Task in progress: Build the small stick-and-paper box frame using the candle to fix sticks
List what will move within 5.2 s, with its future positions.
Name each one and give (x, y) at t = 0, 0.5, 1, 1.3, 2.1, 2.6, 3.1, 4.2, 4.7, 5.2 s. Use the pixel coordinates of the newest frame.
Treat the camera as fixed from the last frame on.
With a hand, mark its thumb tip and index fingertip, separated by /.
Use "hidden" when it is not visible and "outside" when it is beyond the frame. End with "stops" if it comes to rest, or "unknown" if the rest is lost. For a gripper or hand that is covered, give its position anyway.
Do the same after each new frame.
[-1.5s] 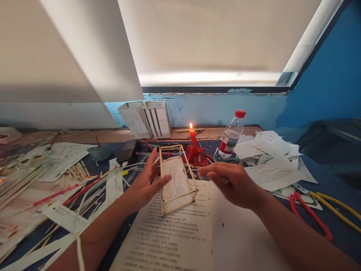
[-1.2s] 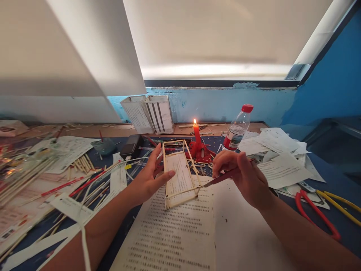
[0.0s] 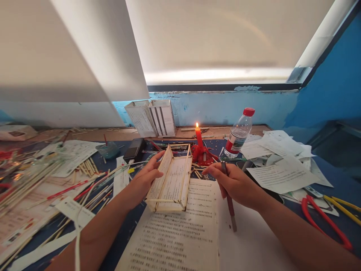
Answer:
stick-and-paper box frame: (171, 179) (171, 179) (172, 187) (169, 192) (171, 192) (167, 191) stops
long red-handled craft knife: (229, 197) (225, 204) (224, 205) (224, 203) (207, 201) (212, 213) (208, 210) stops
small red cutter: hidden hidden hidden hidden hidden hidden hidden (232, 153) (223, 165) (231, 153)
left hand: (165, 171)/(167, 152) (162, 172)/(166, 151) (168, 167)/(172, 156) (167, 162)/(170, 155) (172, 168)/(170, 157) stops
right hand: (208, 168)/(206, 179) (203, 176)/(201, 179) (202, 179)/(199, 178) (202, 180)/(198, 179) (203, 182)/(202, 168) (210, 177)/(209, 177) (226, 170)/(223, 166) (227, 155)/(224, 154) (223, 167)/(219, 167) (225, 155)/(224, 155)

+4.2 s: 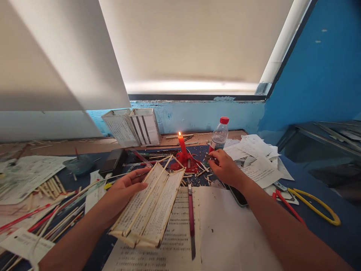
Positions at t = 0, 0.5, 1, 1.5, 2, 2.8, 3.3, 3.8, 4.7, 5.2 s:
small red cutter: (213, 159) (206, 171) (212, 158) (211, 159) (210, 160) (211, 155) (212, 159) (211, 161) stops
right hand: (209, 161)/(206, 160) (206, 173)/(202, 173) (206, 160)/(206, 161) (205, 161)/(203, 163) (204, 164)/(202, 164) (204, 162)/(205, 161) (204, 163)/(210, 165) (203, 164)/(209, 167) stops

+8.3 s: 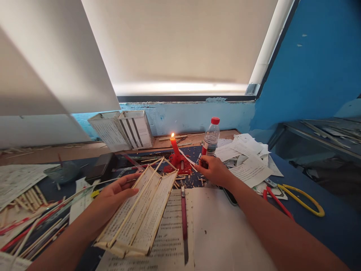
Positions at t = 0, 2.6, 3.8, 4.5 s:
small red cutter: (204, 163) (202, 167) (203, 163) (199, 174)
right hand: (195, 167)/(203, 170) (194, 169)/(201, 171) (194, 165)/(197, 168) (197, 180)/(195, 178)

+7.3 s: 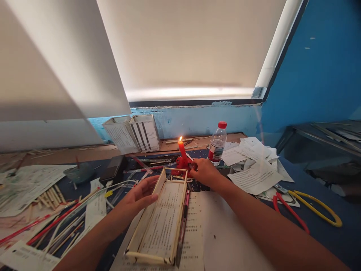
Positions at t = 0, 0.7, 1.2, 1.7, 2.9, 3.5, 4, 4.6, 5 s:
small red cutter: (194, 167) (206, 178) stops
small piece of white glue stick: hidden (194, 161) (193, 157) (196, 157) (196, 155) (196, 155) (187, 141) (190, 132) (189, 136)
left hand: (160, 190)/(162, 178) (159, 189)/(162, 178) (159, 190)/(162, 178) (159, 190)/(163, 179) (158, 185)/(161, 178) (157, 186)/(161, 179) (157, 186)/(161, 178) (154, 180)/(157, 180) (151, 178)/(152, 178)
right hand: (193, 171)/(192, 171) (200, 160)/(194, 162) (197, 155)/(192, 158) (198, 154)/(196, 155) (200, 150)/(201, 153) (198, 150)/(200, 153) (189, 142)/(190, 141) (194, 135)/(193, 134) (192, 137)/(193, 137)

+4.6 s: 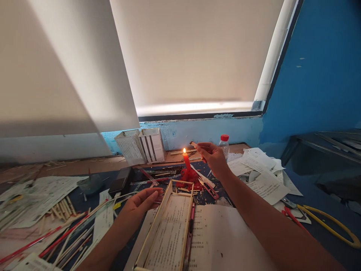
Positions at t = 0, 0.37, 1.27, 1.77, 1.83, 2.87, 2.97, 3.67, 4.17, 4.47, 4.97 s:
small piece of white glue stick: (194, 145) (193, 149) (190, 153) stops
left hand: (161, 192)/(163, 192) (158, 190)/(158, 189) (158, 191)/(159, 199) (158, 190)/(159, 199) (158, 190)/(159, 199) (157, 191)/(159, 199) (158, 191)/(159, 199) (164, 195)/(156, 206) stops
right hand: (198, 148)/(198, 147) (197, 149)/(197, 149) (192, 154)/(194, 153) stops

